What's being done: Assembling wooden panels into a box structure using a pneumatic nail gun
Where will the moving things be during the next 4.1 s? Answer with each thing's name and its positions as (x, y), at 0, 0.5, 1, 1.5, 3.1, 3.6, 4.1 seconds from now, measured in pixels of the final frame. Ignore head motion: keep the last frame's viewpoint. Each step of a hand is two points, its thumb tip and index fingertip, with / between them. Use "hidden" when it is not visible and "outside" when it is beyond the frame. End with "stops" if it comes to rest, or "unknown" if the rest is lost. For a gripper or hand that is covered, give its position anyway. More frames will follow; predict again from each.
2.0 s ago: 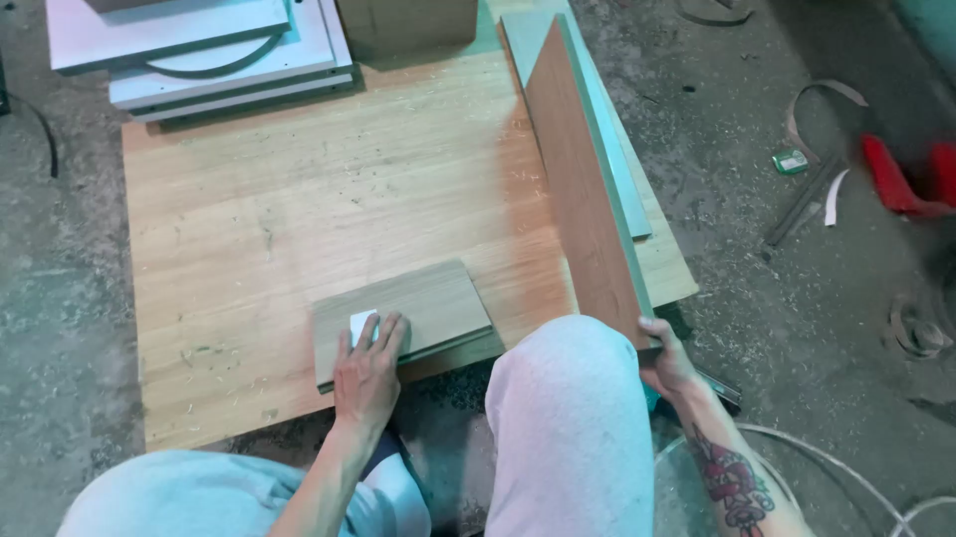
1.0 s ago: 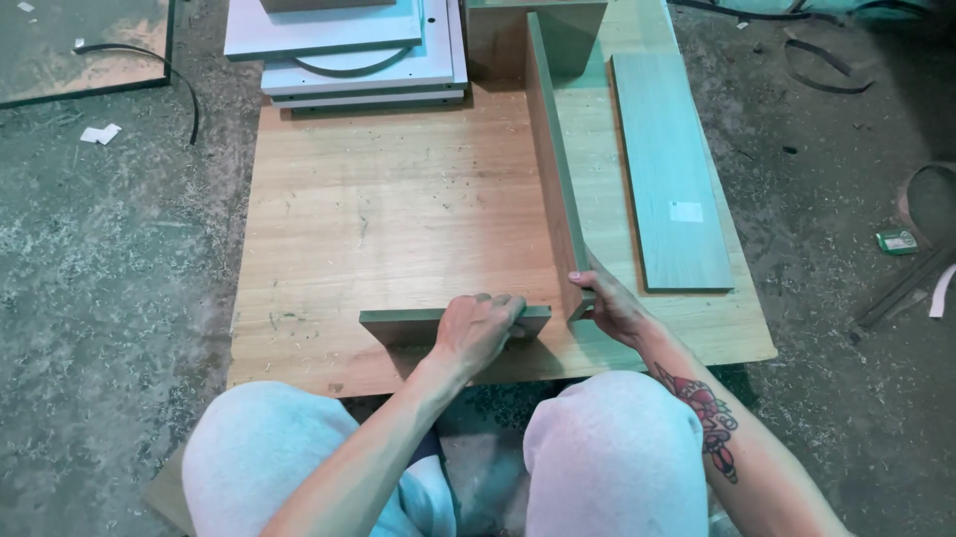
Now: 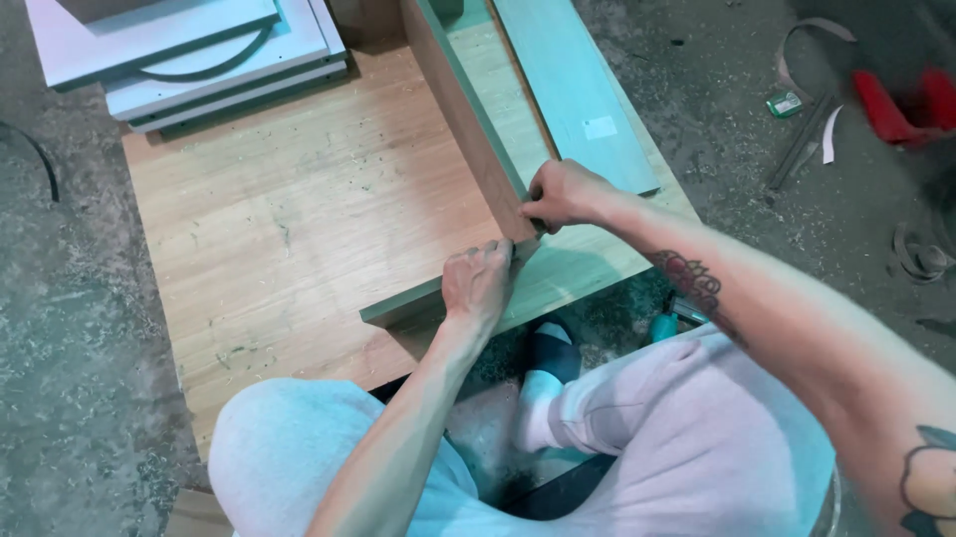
long wooden panel: (466, 112) (458, 105) (457, 105) (456, 105) (443, 125) stops
short wooden panel: (448, 289) (443, 284) (439, 287) (437, 288) (426, 284) stops
left hand: (498, 264)/(505, 253) (502, 264)/(507, 252) (507, 270)/(506, 253) (511, 265)/(512, 246) (506, 268)/(481, 198) unknown
right hand: (528, 215)/(540, 223) (523, 211)/(535, 225) (533, 221)/(533, 230) (546, 227)/(539, 236) (659, 332)/(627, 251) (583, 253)/(557, 247) (544, 252)/(542, 232)

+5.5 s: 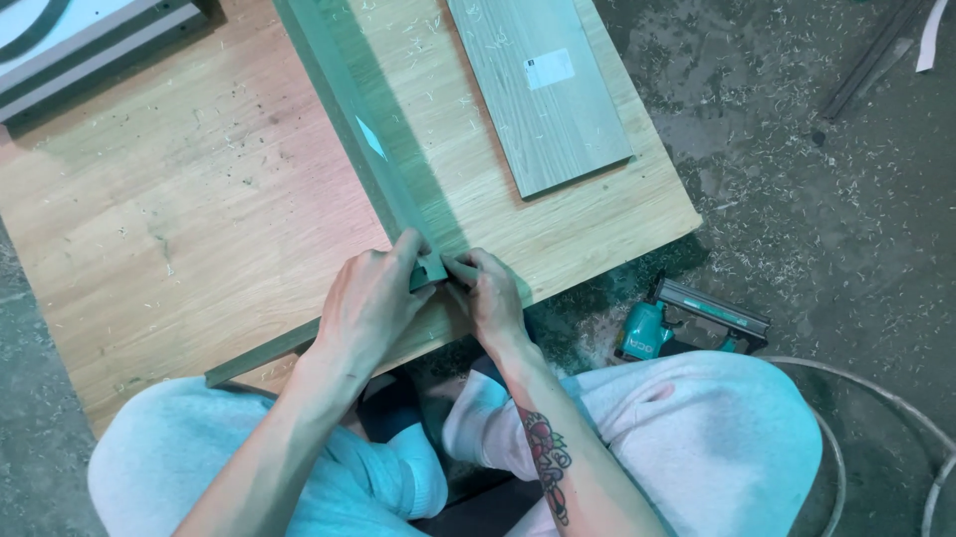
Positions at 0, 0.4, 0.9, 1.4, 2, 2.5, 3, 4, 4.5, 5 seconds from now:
long wooden panel: (351, 119) (348, 125) (347, 124) (345, 128) (346, 130) (353, 132) (357, 133) (371, 137) stops
short wooden panel: (324, 328) (319, 330) (318, 329) (316, 332) (323, 330) (327, 333) (330, 331) (336, 321) stops
right hand: (445, 268)/(444, 272) (438, 284)/(445, 277) (438, 285)/(450, 287) (437, 281)/(453, 286) (441, 287)/(456, 292) (444, 285)/(460, 292) (446, 284)/(457, 287) (446, 282)/(454, 278) stops

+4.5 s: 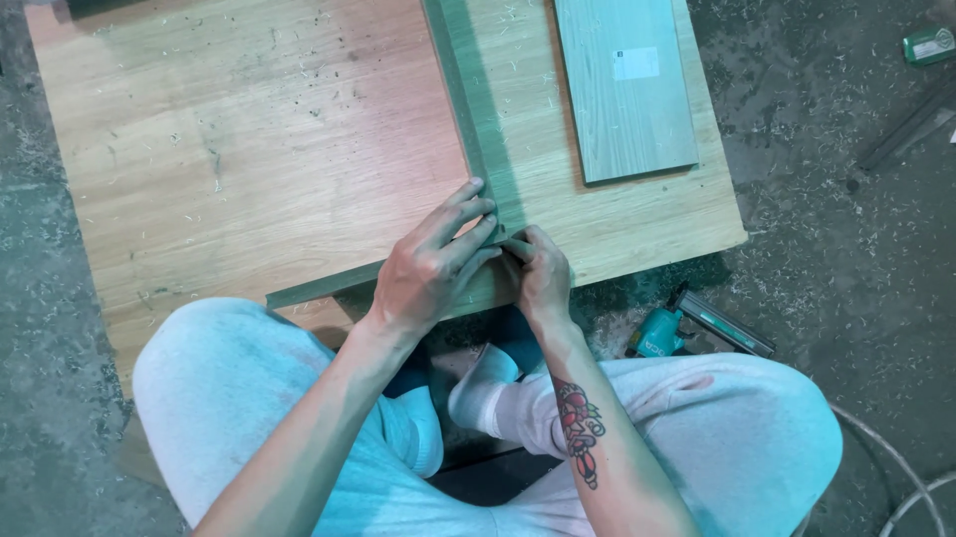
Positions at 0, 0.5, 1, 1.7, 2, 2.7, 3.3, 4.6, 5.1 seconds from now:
left hand: (499, 243)/(493, 221) (502, 240)/(495, 229) (501, 240)/(495, 233) (502, 238)/(496, 231) (500, 235)/(496, 230) (493, 234)/(493, 226) (488, 237)/(495, 226) (505, 219)/(504, 212) (505, 220)/(507, 214)
right hand: (499, 253)/(506, 251) (498, 253)/(503, 251) (499, 253)/(504, 252) (502, 253)/(505, 246) (498, 252)/(503, 245) (498, 239)/(498, 218) stops

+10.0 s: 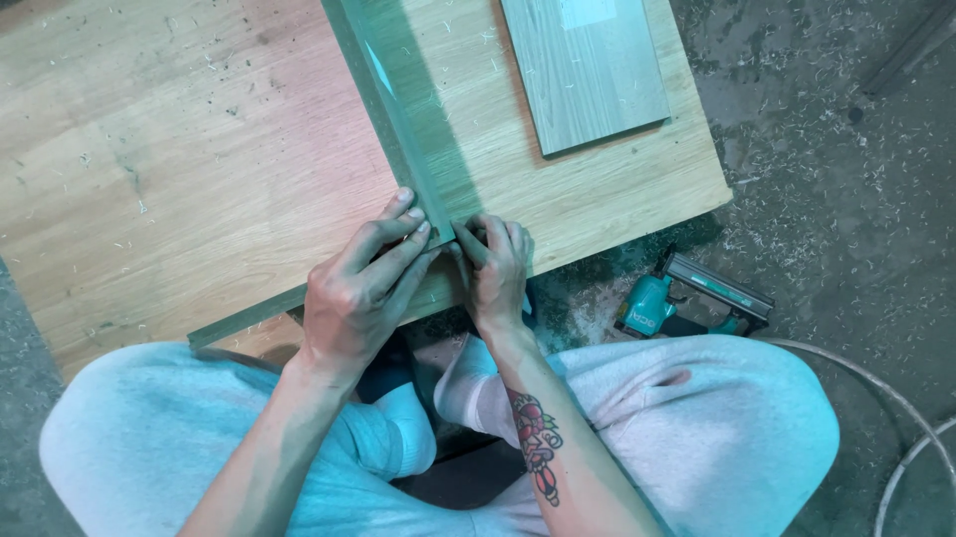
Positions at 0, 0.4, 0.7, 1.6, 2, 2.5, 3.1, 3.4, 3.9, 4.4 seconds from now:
long wooden panel: (375, 92) (375, 92) (373, 96) (375, 99) (378, 101) (378, 99) (374, 84) (365, 63) (342, 35) (354, 42)
short wooden panel: (317, 292) (318, 291) (315, 292) (317, 290) (321, 290) (322, 289) (326, 285) (330, 278) (345, 278) (340, 274)
left hand: (431, 240)/(434, 229) (433, 240)/(435, 234) (430, 240)/(432, 236) (423, 247)/(423, 245) (423, 250)/(427, 243) (422, 252)/(424, 245) (421, 251)/(424, 241) (422, 255)/(423, 243) (420, 262)/(424, 245) (414, 259)/(412, 234)
right hand: (446, 240)/(449, 227) (447, 240)/(450, 228) (448, 241)/(451, 229) (449, 242)/(455, 234) (448, 243)/(457, 239) (450, 242)/(461, 241) (454, 236)/(464, 230) (460, 230)/(466, 212) stops

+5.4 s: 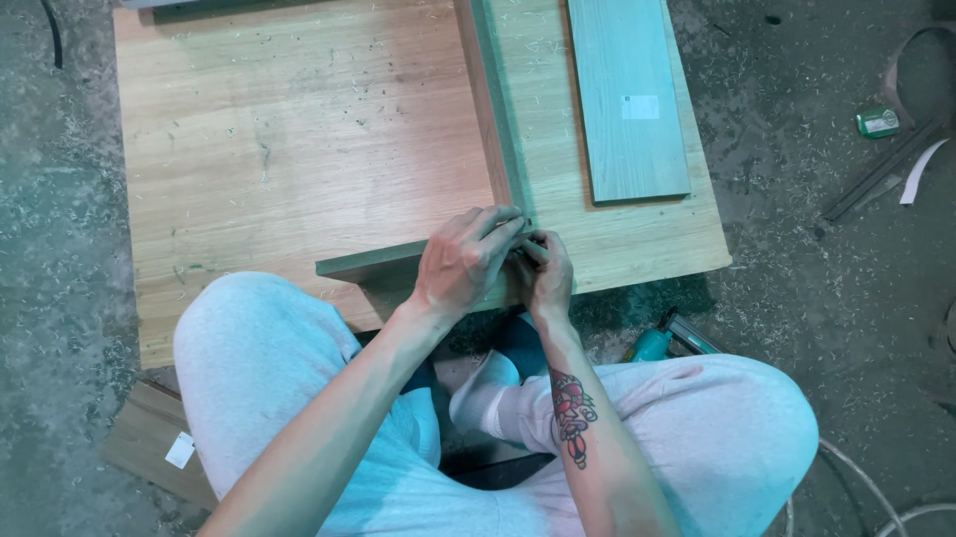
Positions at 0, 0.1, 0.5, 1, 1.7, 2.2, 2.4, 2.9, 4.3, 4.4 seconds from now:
long wooden panel: (490, 101) (491, 101) (493, 100) (491, 101) (519, 118) (547, 129) (543, 118) (543, 123) (544, 117) (532, 122)
short wooden panel: (421, 261) (422, 261) (423, 261) (420, 263) (441, 279) (471, 280) (476, 277) (479, 273) (483, 270) (470, 275)
teal pneumatic nail gun: (671, 339) (671, 339) (671, 339) (671, 339) (671, 339) (725, 369) (741, 359) (751, 286) (706, 250) (708, 242)
left hand: (516, 233)/(522, 224) (517, 234)/(523, 225) (517, 234)/(523, 226) (517, 234)/(523, 225) (514, 253)/(524, 242) (547, 259)/(557, 246) (553, 255)/(562, 245) (550, 257)/(566, 233) (557, 245)/(566, 239) (552, 249)/(542, 246)
right hand: (519, 251)/(522, 236) (510, 259)/(516, 241) (503, 258)/(514, 242) (510, 257)/(512, 244) (710, 407)/(719, 405) (665, 405)/(677, 361) (679, 409)/(690, 364) (660, 379)/(661, 308) (599, 337)/(617, 270) (602, 340)/(622, 267)

